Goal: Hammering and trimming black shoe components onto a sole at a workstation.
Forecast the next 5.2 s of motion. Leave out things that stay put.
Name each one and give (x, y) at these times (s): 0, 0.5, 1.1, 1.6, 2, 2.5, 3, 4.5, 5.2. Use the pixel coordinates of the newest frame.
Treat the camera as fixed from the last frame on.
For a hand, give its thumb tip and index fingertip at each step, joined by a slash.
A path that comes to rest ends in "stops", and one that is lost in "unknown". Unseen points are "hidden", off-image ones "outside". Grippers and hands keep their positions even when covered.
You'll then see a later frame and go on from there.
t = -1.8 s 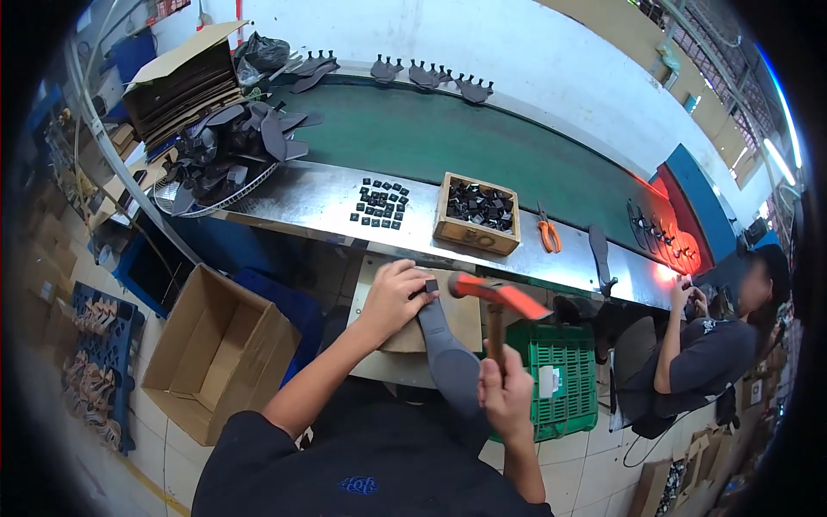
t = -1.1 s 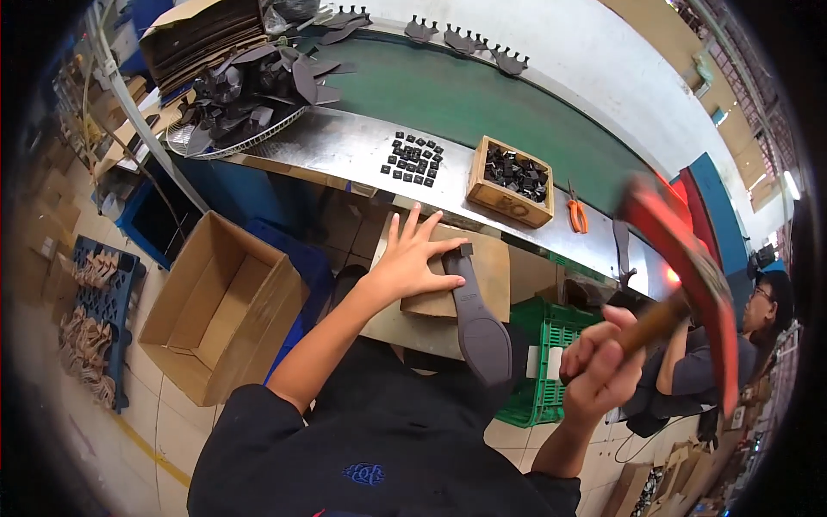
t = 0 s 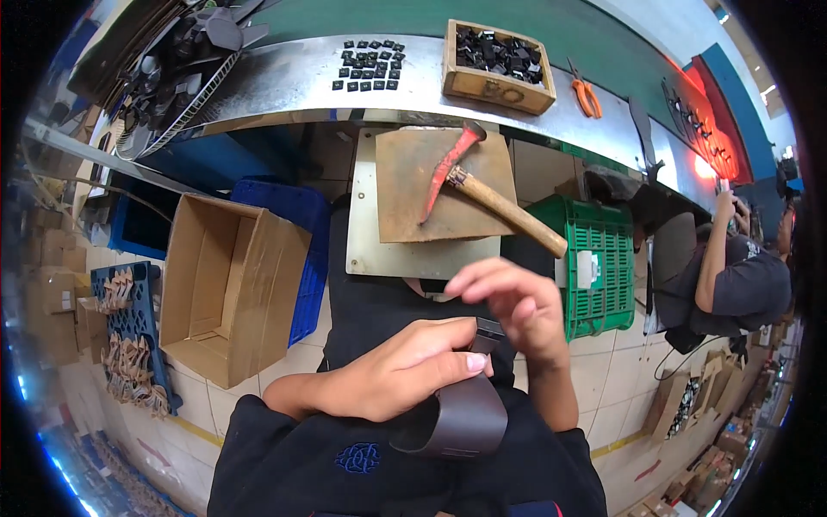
orange-handled pliers: (584, 92) (584, 92) (621, 124) (574, 302) (562, 307) (557, 310) (545, 332) (587, 107) (587, 107)
black heeled shoe sole: (468, 401) (456, 365) (476, 333) (494, 365) (495, 369) (490, 376) (477, 404) (446, 366) (465, 419)
left hand: (478, 361)/(484, 373) (464, 318)/(482, 336) (476, 264)/(489, 288) (508, 316)/(511, 337) (506, 322)/(511, 337) (501, 325)/(504, 346) (490, 362)/(498, 380) (460, 318)/(476, 349) (495, 388)/(505, 410)
right hand: (528, 306)/(467, 290) (575, 133)/(578, 133) (623, 136)/(603, 147) (568, 341)/(586, 331) (563, 344)/(578, 328) (552, 349)/(576, 314) (533, 365)/(563, 328) (565, 137)/(557, 119) (538, 379)/(482, 344)

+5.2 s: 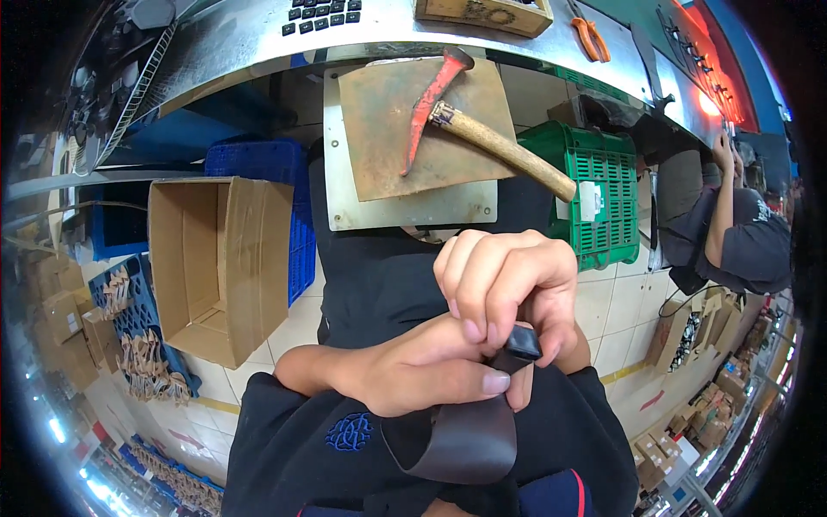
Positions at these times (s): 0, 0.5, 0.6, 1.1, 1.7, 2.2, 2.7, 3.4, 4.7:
red-headed hammer with wooden handle: (476, 132) (476, 132) (476, 132) (476, 132) (476, 132) (474, 133) (557, 131) (743, 258) (456, 154)
black heeled shoe sole: (472, 427) (478, 418) (477, 418) (486, 408) (482, 385) (454, 301) (463, 176) (469, 170) (492, 411)
left hand: (504, 389)/(516, 402) (497, 375)/(521, 392) (496, 373)/(522, 390) (497, 369)/(515, 382) (492, 352)/(509, 370) (458, 257)/(480, 256) (427, 96)/(424, 74) (435, 123)/(425, 68) (499, 390)/(492, 377)
right hand: (554, 385)/(488, 341) (550, 368)/(484, 327) (548, 367)/(483, 325) (552, 340)/(471, 308) (516, 158)/(528, 131) (494, 167)/(525, 123) (548, 182)/(551, 163) (599, 219)/(585, 212) (546, 371)/(501, 312)

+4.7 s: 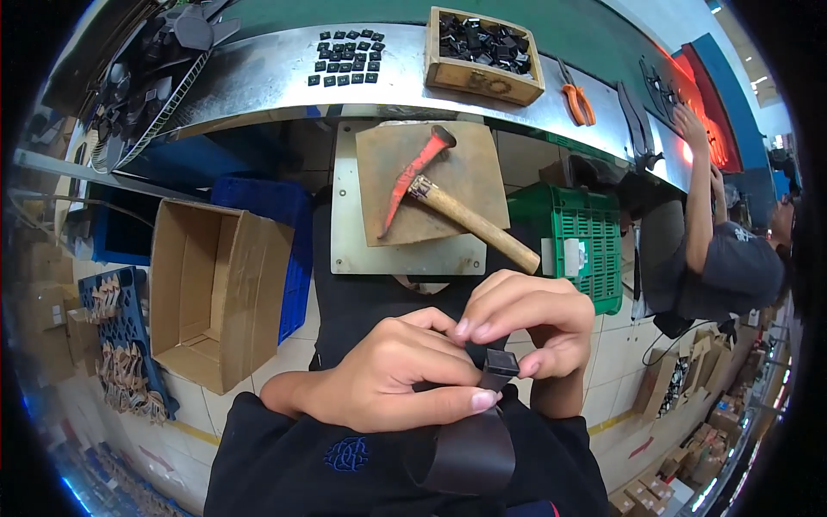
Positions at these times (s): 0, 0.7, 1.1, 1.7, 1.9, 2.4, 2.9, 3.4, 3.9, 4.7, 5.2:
red-headed hammer with wooden handle: (450, 207) (450, 207) (450, 207) (450, 207) (450, 207) (450, 207) (459, 190) (594, 230) (592, 296) (621, 259) (649, 339)
black heeled shoe sole: (476, 437) (486, 472) (477, 430) (594, 260) (591, 252) stops
black heeled shoe sole: (645, 129) (645, 129) (645, 129) (645, 129) (645, 129) (704, 98) (441, 310) (417, 239) (424, 165) stops
small black heel tip: hidden hidden hidden hidden hidden hidden hidden hidden hidden (562, 108) (605, 333)
left hand: (483, 404)/(476, 397) (503, 440)/(482, 433) (499, 392)/(493, 377) (533, 244)/(523, 188) (479, 215)/(470, 164) (457, 171)/(448, 104) (479, 334)/(453, 212) (446, 112)/(426, 97) (482, 49)/(492, 37) (549, 105)/(551, 94) (560, 345)/(618, 346)
right hand: (522, 383)/(484, 338) (548, 423)/(498, 394) (549, 407)/(484, 312) (629, 250)/(634, 248) (644, 184)/(652, 186) (698, 108)/(704, 88) (501, 242)/(536, 184) (562, 268)/(557, 267) (578, 298)/(567, 304) (596, 257)/(593, 230) (606, 380)/(613, 309)

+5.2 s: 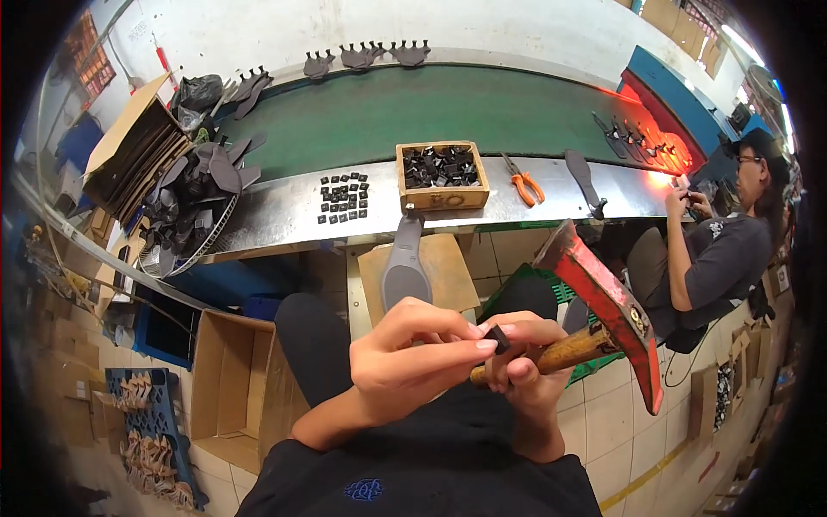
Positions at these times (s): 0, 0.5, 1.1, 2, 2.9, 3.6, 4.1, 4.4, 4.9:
red-headed hammer with wooden handle: (578, 346) (533, 253) (494, 230) (446, 241) (433, 255) (452, 266) (536, 253) (486, 257) (507, 235)
black heeled shoe sole: (406, 262) (406, 262) (405, 276) (443, 321) (438, 326) (438, 321) (438, 320) (441, 320) (445, 331)
small black heel tip: (496, 340) (469, 274) (453, 235) (422, 256) hidden hidden (422, 258) (424, 258) (435, 279)
left hand: (476, 356)/(489, 339) (451, 297)/(465, 281) (413, 219)/(406, 211) (423, 274)/(416, 259) (424, 270)/(422, 251) (422, 273)/(422, 257) (426, 288)/(391, 224) (428, 290)/(394, 228) (428, 294)/(425, 283)
right hand: (510, 370)/(504, 326) (476, 282)/(474, 264) (461, 241)/(460, 235) (435, 261)/(431, 246) (437, 261)/(432, 246) (464, 300)/(460, 261) (519, 290)/(538, 229) (490, 291)/(491, 247) (499, 264)/(502, 223)

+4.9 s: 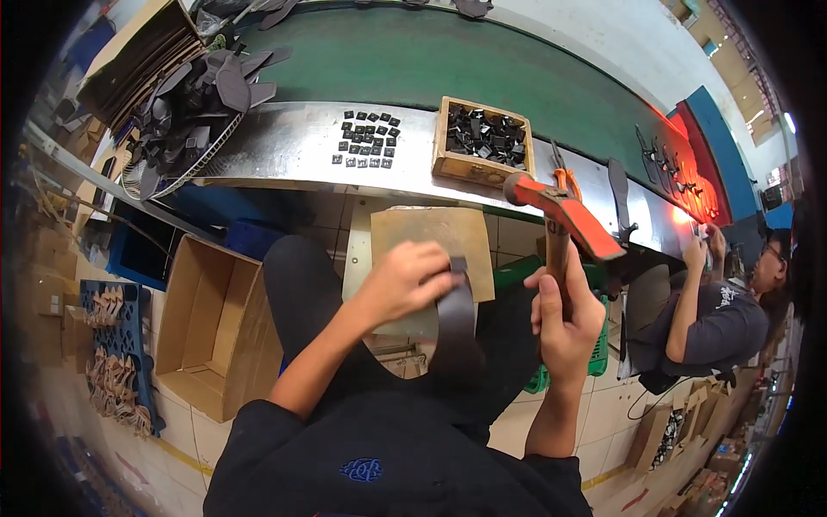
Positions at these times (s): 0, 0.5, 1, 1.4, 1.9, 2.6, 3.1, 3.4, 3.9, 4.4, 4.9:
red-headed hammer with wooden handle: (557, 246) (449, 267) (460, 278) (460, 278) (460, 278) (460, 278) (460, 278) (460, 278) (459, 278) (562, 333) (546, 325)
black heeled shoe sole: (456, 326) (447, 412) (453, 420) (456, 425) (424, 304) hidden hidden hidden hidden hidden hidden
black heeled shoe sole: (619, 196) (619, 196) (619, 196) (619, 196) (619, 196) (619, 196) (619, 194) (584, 199) (373, 292) (495, 301) (495, 301)
small black heel tip: (459, 264) (461, 352) (475, 364) (479, 369) hidden hidden hidden hidden hidden hidden hidden
left hand: (447, 279)/(445, 264) (458, 381)/(440, 381) (473, 385)/(491, 396) (475, 392)/(479, 411) (418, 332)/(426, 294) (188, 68)/(188, 68) (282, 163)/(288, 133) (490, 245)/(494, 165) (386, 284)/(246, 156) (469, 189)/(447, 147) (466, 131)/(466, 130)
right hand: (544, 279)/(561, 234) (460, 304)/(457, 271) (509, 352)/(452, 366) (515, 356)/(461, 376) (599, 281)/(571, 251) (567, 310)/(557, 302) (617, 204)/(614, 210) (538, 213)/(542, 199) (462, 300)/(481, 286) (540, 327)/(531, 344) (528, 322)/(522, 342)

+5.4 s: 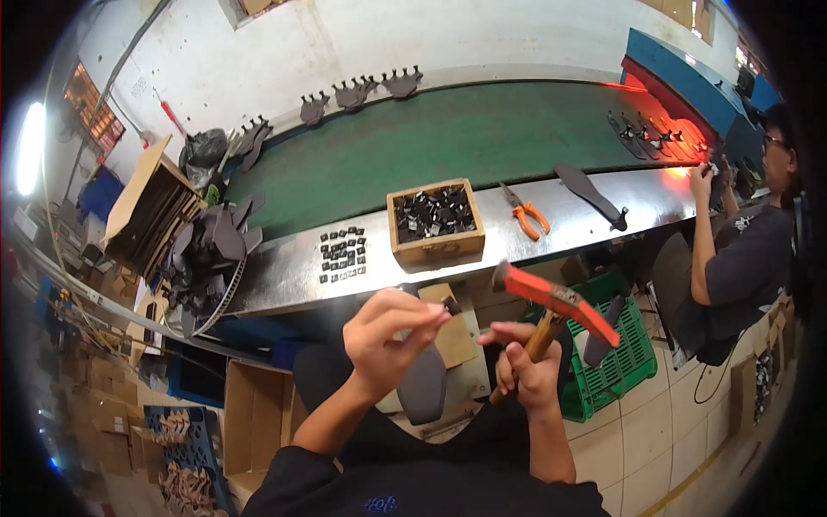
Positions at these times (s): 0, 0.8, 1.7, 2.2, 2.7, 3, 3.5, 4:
red-headed hammer with wooden handle: (544, 331) (464, 288) (430, 297) (422, 306) (446, 323) (419, 331) stops
black heeled shoe sole: (423, 381) (424, 370) (427, 387) (423, 387) (428, 385) (427, 387) (424, 394) (423, 401)
small black heel tip: (451, 306) (425, 305) (408, 314) (410, 315) hidden hidden hidden hidden
left hand: (443, 319)/(437, 308) (415, 306)/(408, 296) (419, 328)/(412, 314) (414, 327)/(412, 308) (414, 327)/(413, 313) (406, 328)/(410, 314) (403, 325)/(406, 313) (401, 323)/(404, 313)
right hand: (510, 342)/(495, 326) (434, 311)/(435, 300) (422, 320)/(415, 307) (420, 322)/(417, 310) (450, 363)/(448, 321) (427, 369)/(428, 325) stops

